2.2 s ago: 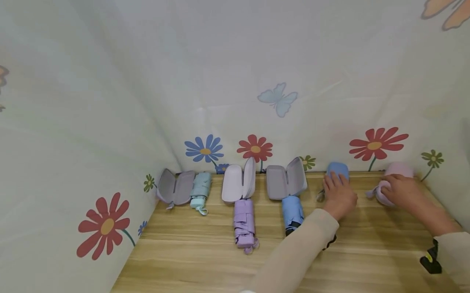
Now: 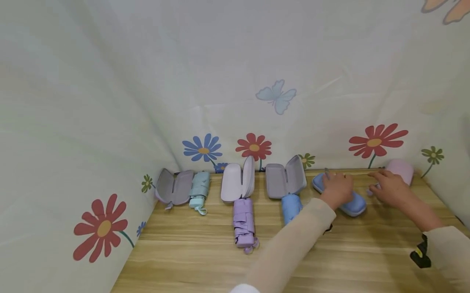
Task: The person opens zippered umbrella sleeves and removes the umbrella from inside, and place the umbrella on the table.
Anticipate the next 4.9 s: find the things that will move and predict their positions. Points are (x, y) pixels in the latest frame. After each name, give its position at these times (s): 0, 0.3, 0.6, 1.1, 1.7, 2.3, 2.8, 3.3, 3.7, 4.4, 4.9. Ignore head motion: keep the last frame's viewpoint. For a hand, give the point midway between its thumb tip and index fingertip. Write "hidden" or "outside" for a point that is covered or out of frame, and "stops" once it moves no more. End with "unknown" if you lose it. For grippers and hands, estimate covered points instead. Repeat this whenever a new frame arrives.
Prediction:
blue zippered umbrella case: (339, 195) (340, 194) (341, 194) (332, 187) (333, 189) (333, 189) (334, 194) (335, 194) (338, 197) (337, 202) (338, 201)
left hand: (342, 183) (337, 181) (341, 184) (333, 184) (334, 185) (334, 184) (335, 180) (341, 193) (346, 198) (333, 183) (336, 184)
right hand: (362, 179) (367, 178) (369, 178) (364, 182) (349, 203) (349, 202) (352, 209) (358, 207) (364, 204) (362, 216) (361, 211)

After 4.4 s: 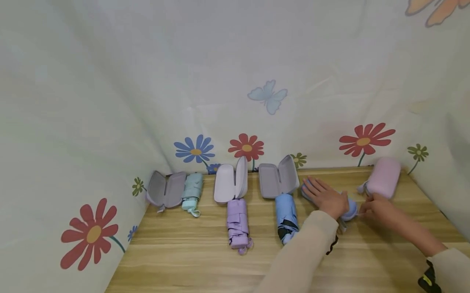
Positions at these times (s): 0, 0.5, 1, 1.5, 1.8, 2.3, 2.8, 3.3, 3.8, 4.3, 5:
blue zippered umbrella case: (329, 200) (330, 199) (331, 198) (331, 198) (331, 199) (328, 197) (328, 197) (324, 196) (326, 190) (327, 193) (328, 194)
right hand: (353, 213) (352, 209) (348, 201) (347, 200) (343, 197) (339, 197) (338, 194) (345, 189) (350, 193) (350, 205) (352, 194)

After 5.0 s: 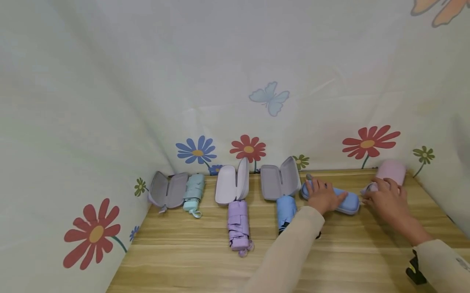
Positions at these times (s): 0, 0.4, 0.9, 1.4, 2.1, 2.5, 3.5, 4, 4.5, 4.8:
blue zippered umbrella case: (330, 197) (331, 198) (331, 201) (331, 197) (331, 197) (331, 197) (331, 196) (336, 195) (336, 189) (334, 186)
right hand: (356, 197) (353, 197) (350, 199) (342, 209) (337, 193) (337, 186) (339, 182) (347, 176) (352, 176) (352, 178)

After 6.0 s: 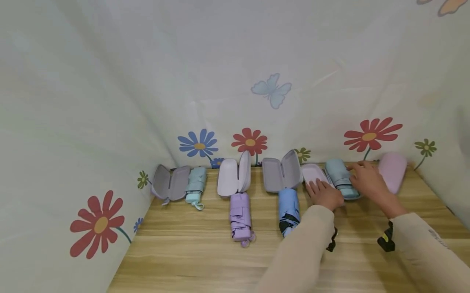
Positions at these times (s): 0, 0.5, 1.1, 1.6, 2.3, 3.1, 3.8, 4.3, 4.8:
gray-teal folded umbrella: (342, 179) (343, 177) (342, 176) (342, 177) (343, 177) (342, 174) (342, 172) (353, 185) (352, 219)
right hand: (341, 171) (341, 171) (333, 171) (332, 172) (333, 172) (332, 170) (333, 166) (342, 180) (340, 210)

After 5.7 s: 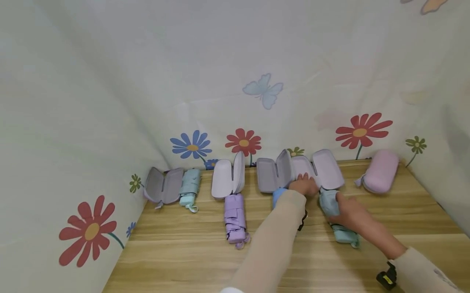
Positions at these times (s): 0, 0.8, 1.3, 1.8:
gray-teal folded umbrella: (337, 216) (326, 214) stops
right hand: (325, 208) (314, 206) (339, 188) (365, 181)

